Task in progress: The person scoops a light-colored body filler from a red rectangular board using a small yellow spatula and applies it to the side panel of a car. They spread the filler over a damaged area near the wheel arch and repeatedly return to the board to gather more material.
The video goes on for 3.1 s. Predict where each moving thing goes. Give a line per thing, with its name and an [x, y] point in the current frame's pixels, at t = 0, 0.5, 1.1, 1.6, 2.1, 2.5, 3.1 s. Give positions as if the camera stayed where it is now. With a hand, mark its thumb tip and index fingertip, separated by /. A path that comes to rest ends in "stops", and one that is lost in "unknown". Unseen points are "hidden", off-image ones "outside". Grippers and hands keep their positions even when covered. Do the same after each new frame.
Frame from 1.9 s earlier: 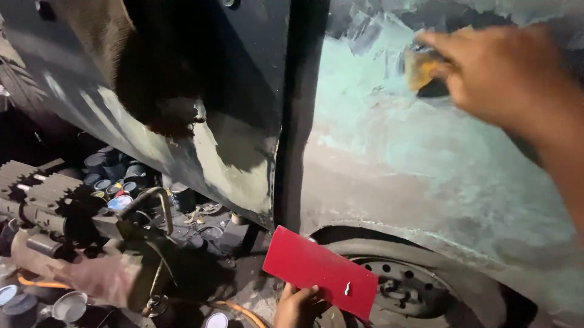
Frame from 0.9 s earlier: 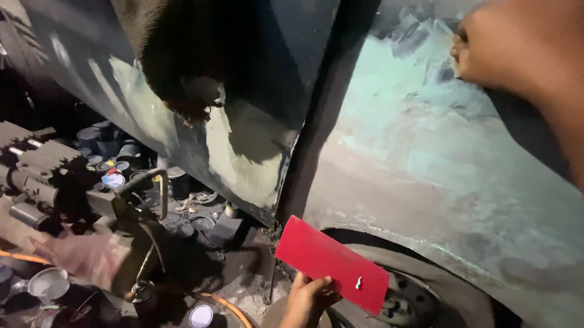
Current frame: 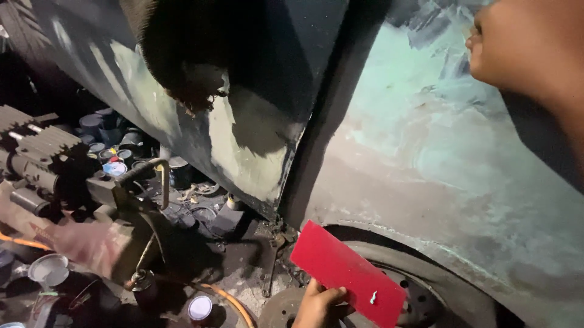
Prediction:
right hand: [475, 45]/[496, 45] [478, 39]/[497, 44] [475, 44]/[493, 49] [471, 40]/[490, 47] [466, 42]/[484, 45] [465, 42]/[478, 48] [460, 38]/[481, 50]

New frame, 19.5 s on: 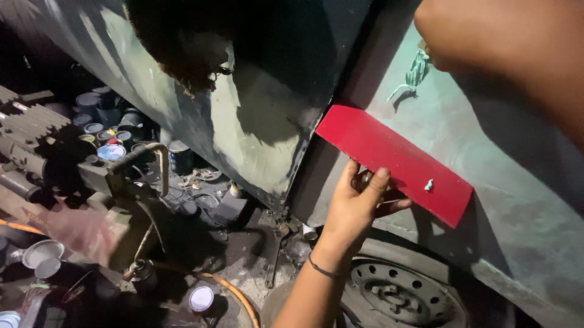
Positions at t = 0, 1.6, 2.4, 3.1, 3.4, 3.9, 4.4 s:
red rectangular board: [394, 164] [395, 163] [394, 164] [387, 176] [386, 227] [330, 281] [290, 287]
small yellow spatula: hidden hidden [443, 53] [433, 140] [413, 195] [367, 246] [318, 239]
left hand: [384, 170]/[374, 150] [386, 170]/[376, 154] [388, 171]/[385, 152] [379, 184]/[373, 173] [366, 233]/[360, 220] [312, 291]/[309, 268] [274, 302]/[270, 279]

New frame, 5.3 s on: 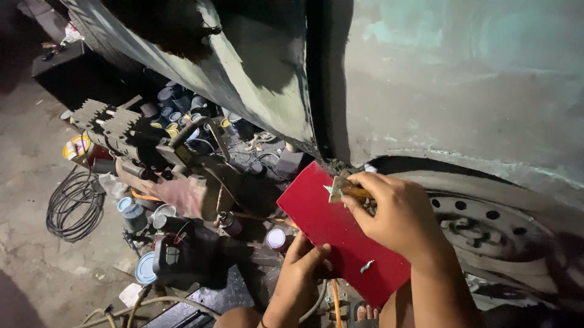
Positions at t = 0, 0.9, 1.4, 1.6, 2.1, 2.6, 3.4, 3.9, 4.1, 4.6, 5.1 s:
red rectangular board: [343, 233] [316, 225] [339, 230] [341, 233] [343, 234] [342, 235] [340, 232] [341, 231] [337, 230] [331, 226] [312, 208]
small yellow spatula: [348, 191] [348, 243] [347, 196] [345, 197] [345, 195] [340, 191] [368, 177] [354, 185] [350, 187] [349, 191] [375, 189]
left hand: [328, 247]/[326, 230] [303, 237]/[301, 227] [326, 246]/[323, 230] [329, 247]/[327, 230] [332, 246]/[329, 230] [331, 247]/[330, 229] [327, 246]/[326, 230] [327, 241]/[324, 226] [324, 239]/[322, 227] [321, 238]/[316, 223] [304, 224]/[297, 213]
right hand: [345, 200]/[348, 184] [366, 249]/[352, 242] [351, 207]/[348, 192] [347, 204]/[345, 195] [331, 215]/[341, 185] [350, 200]/[349, 198] [343, 191]/[344, 188] [336, 197]/[333, 198] [351, 193]/[330, 187] [343, 198]/[333, 199] [346, 204]/[365, 196]

